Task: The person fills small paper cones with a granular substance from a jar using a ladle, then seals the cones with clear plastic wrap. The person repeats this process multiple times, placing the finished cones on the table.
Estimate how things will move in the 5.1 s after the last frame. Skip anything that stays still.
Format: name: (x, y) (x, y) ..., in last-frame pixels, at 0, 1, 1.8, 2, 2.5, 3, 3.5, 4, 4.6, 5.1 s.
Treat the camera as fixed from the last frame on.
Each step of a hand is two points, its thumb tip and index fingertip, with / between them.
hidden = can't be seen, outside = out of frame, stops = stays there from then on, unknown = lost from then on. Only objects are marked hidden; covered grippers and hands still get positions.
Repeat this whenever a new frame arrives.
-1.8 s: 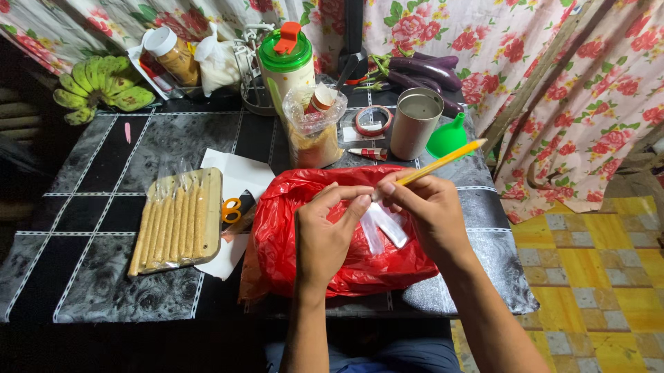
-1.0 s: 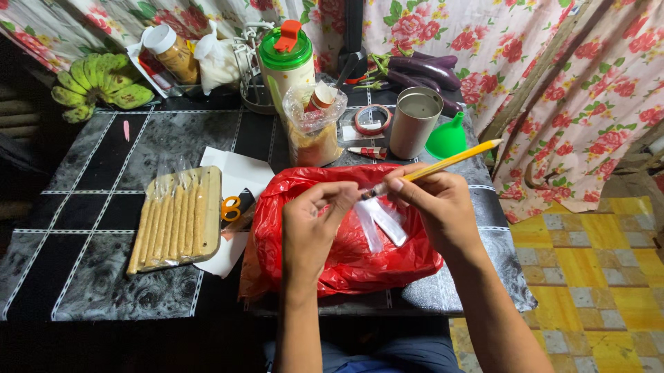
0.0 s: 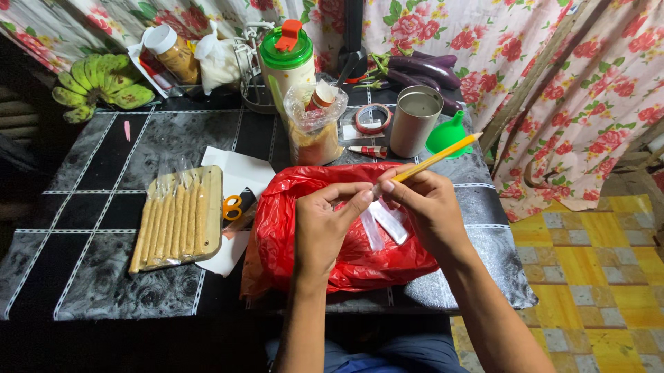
yellow pencil: (427, 163) (420, 165) (416, 169) (448, 155) (392, 205) stops
narrow clear plastic sleeve: (373, 192) (372, 190) (359, 201) (349, 199) (319, 195) (291, 190) (286, 185) (286, 183) (288, 179) (292, 180)
red paper cone funnel: (321, 97) (321, 97) (321, 97) (321, 97) (321, 97) (321, 97) (317, 92) (322, 92) (335, 94) (332, 102)
left hand: (369, 194)/(371, 184) (388, 196)/(381, 169) (373, 206)/(370, 186) (358, 204)/(354, 188) (331, 188)/(331, 178) (302, 166)/(300, 150) (292, 153)/(299, 143) (298, 151)/(297, 136) (287, 129)/(287, 119) (297, 130)/(297, 120)
right hand: (390, 187)/(384, 179) (418, 164)/(408, 166) (423, 165)/(418, 161) (447, 147)/(443, 151) (383, 205)/(400, 202) (355, 125)/(363, 118) (328, 105)/(330, 94) (333, 95)/(336, 84) (371, 93)/(367, 88) (365, 103)/(361, 103)

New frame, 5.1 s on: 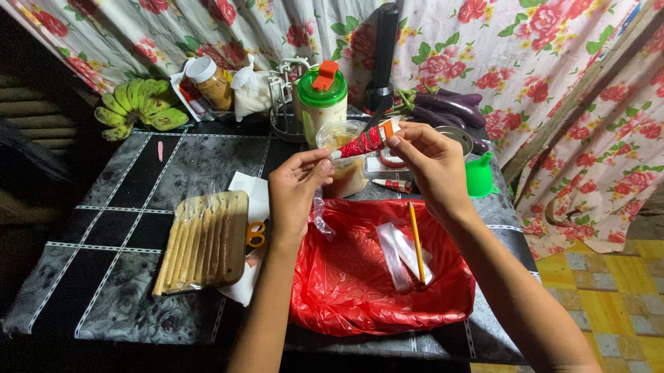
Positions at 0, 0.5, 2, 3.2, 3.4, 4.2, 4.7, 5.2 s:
narrow clear plastic sleeve: (319, 210) (317, 213) hidden (291, 207) stops
red paper cone funnel: (367, 141) (367, 146) (268, 126) (308, 157) stops
dark long-handled spoon: (378, 112) (378, 112) (364, 127) (377, 118) (377, 118) (382, 115) stops
left hand: (327, 162)/(327, 152) (329, 161)/(330, 153) (253, 159)/(239, 142) (295, 181)/(291, 168) (297, 181)/(294, 169) (297, 180)/(294, 172) (303, 181)/(302, 173) (301, 181)/(299, 174)
right hand: (396, 142)/(392, 140) (396, 148)/(390, 144) (370, 108)/(370, 116) (403, 88)/(395, 102) (402, 90)/(394, 103) (412, 85)/(402, 99) (419, 87)/(410, 99) (421, 88)/(413, 102)

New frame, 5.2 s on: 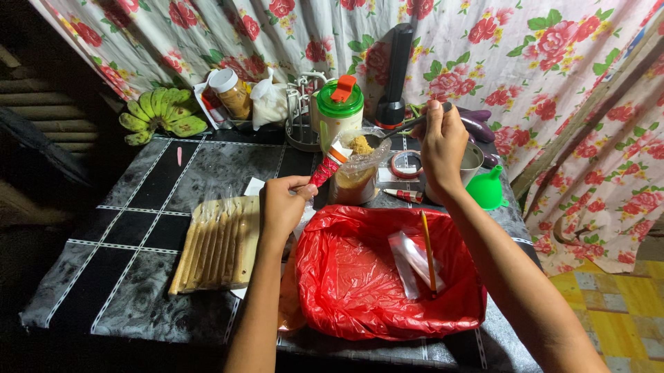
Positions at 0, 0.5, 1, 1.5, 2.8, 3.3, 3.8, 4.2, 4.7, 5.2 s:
narrow clear plastic sleeve: (307, 212) (304, 213) (305, 213) (308, 205) (323, 195) (324, 195) (324, 194) (320, 195) (314, 184) (313, 190)
red paper cone funnel: (328, 166) (326, 166) (329, 166) (342, 150) (347, 146) (346, 145) (343, 146) (335, 145) (306, 124) (319, 136)
dark long-handled spoon: (399, 128) (402, 126) (408, 122) (403, 108) (386, 90) (379, 88) (383, 88) (411, 82) (370, 139) (388, 131)
left hand: (315, 188)/(313, 181) (311, 187)/(311, 181) (314, 185)/(314, 179) (325, 167)/(326, 161) (334, 170)/(331, 159) (336, 172)/(334, 162) (336, 172)/(334, 163) (328, 169)/(326, 159) (303, 150)/(303, 142) (310, 163)/(309, 154)
right hand: (434, 103)/(425, 116) (438, 101)/(427, 113) (446, 93)/(435, 108) (433, 73)/(423, 91) (399, 50)/(398, 70) (390, 50)/(393, 70) (401, 57)/(396, 70) (440, 49)/(429, 65) (373, 124)/(375, 131) (406, 100)/(402, 116)

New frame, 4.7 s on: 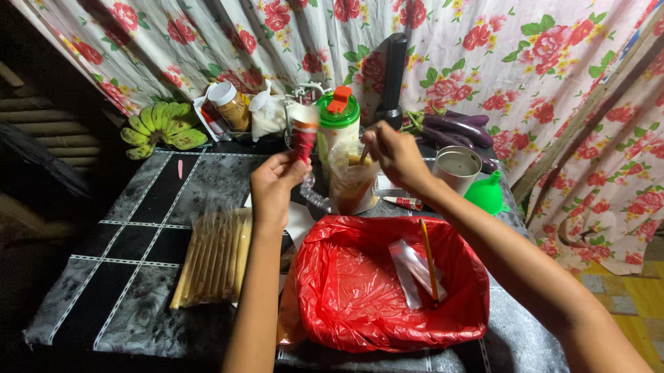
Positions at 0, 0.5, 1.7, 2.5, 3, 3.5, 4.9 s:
narrow clear plastic sleeve: (312, 194) (312, 200) (313, 206) (319, 205) (325, 204) (328, 203) (343, 179)
red paper cone funnel: (303, 135) (316, 147) (322, 157) (338, 159) (340, 160) (338, 155) (323, 123)
dark long-handled spoon: (366, 148) (384, 139) (405, 110) (365, 104) (367, 97) (364, 96) (377, 151)
left hand: (301, 161)/(301, 153) (308, 173)/(307, 164) (310, 179)/(311, 174) (325, 180)/(327, 174) (331, 182)/(329, 174) (334, 182)/(333, 173) (330, 156)/(328, 145)
right hand: (369, 133)/(371, 140) (401, 108)/(398, 124) (439, 78)/(426, 95) (373, 58)/(373, 77) (374, 52)/(375, 72) (375, 63)/(375, 76) (383, 129)/(393, 130)

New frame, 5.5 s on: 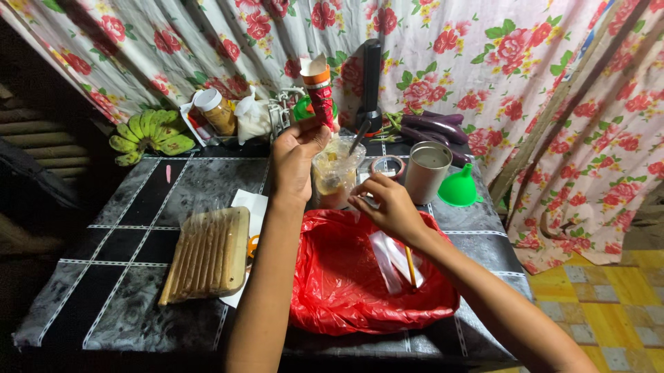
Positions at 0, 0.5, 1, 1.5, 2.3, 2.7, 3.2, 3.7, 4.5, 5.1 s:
narrow clear plastic sleeve: (340, 171) (344, 175) (359, 210) (359, 210) (350, 205) (349, 204) (348, 209) (345, 210) (349, 210) (350, 206)
red paper cone funnel: (320, 95) (329, 93) (343, 124) (338, 124) (341, 120) (339, 120) (339, 129) (347, 135) (345, 130) (343, 128)
left hand: (329, 131)/(327, 119) (336, 131)/(335, 122) (341, 163)/(344, 148) (344, 162)/(344, 147) (341, 158)/(344, 142) (336, 161)/(342, 145) (334, 166)/(341, 152) (345, 169)/(346, 156) (342, 171)/(347, 156) (337, 168)/(345, 151)
right hand: (350, 201)/(355, 195) (353, 223)/(361, 211) (344, 146)/(340, 139) (343, 145)/(343, 139) (346, 136)/(341, 130) (347, 145)/(339, 135) (342, 148)/(342, 132) (343, 154)/(342, 145) (340, 150)/(341, 135) (347, 146)/(341, 129)

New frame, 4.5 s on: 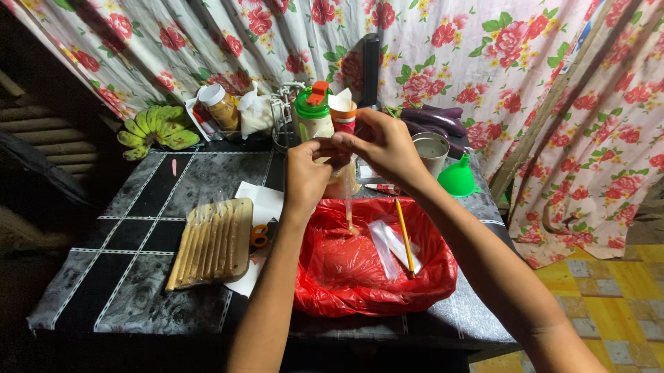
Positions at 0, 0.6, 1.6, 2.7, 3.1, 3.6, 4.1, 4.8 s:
narrow clear plastic sleeve: (348, 198) (348, 194) (347, 195) (351, 192) (351, 189) (349, 142) (378, 145) (415, 164)
red paper cone funnel: (343, 119) (342, 118) (337, 122) (344, 117) (341, 112) (327, 29) (378, 48) (425, 87)
left hand: (341, 160)/(345, 146) (336, 158)/(344, 141) (345, 153)/(342, 143) (349, 149)/(349, 137) (351, 145)/(348, 133) (346, 70)/(342, 60) (391, 91)/(384, 78) (422, 118)/(418, 109)
right hand: (339, 137)/(340, 124) (345, 134)/(340, 118) (373, 135)/(373, 101) (359, 141)/(365, 94) (372, 139)/(372, 103) (360, 201)/(359, 197) (412, 164)/(411, 153) (461, 162)/(459, 156)

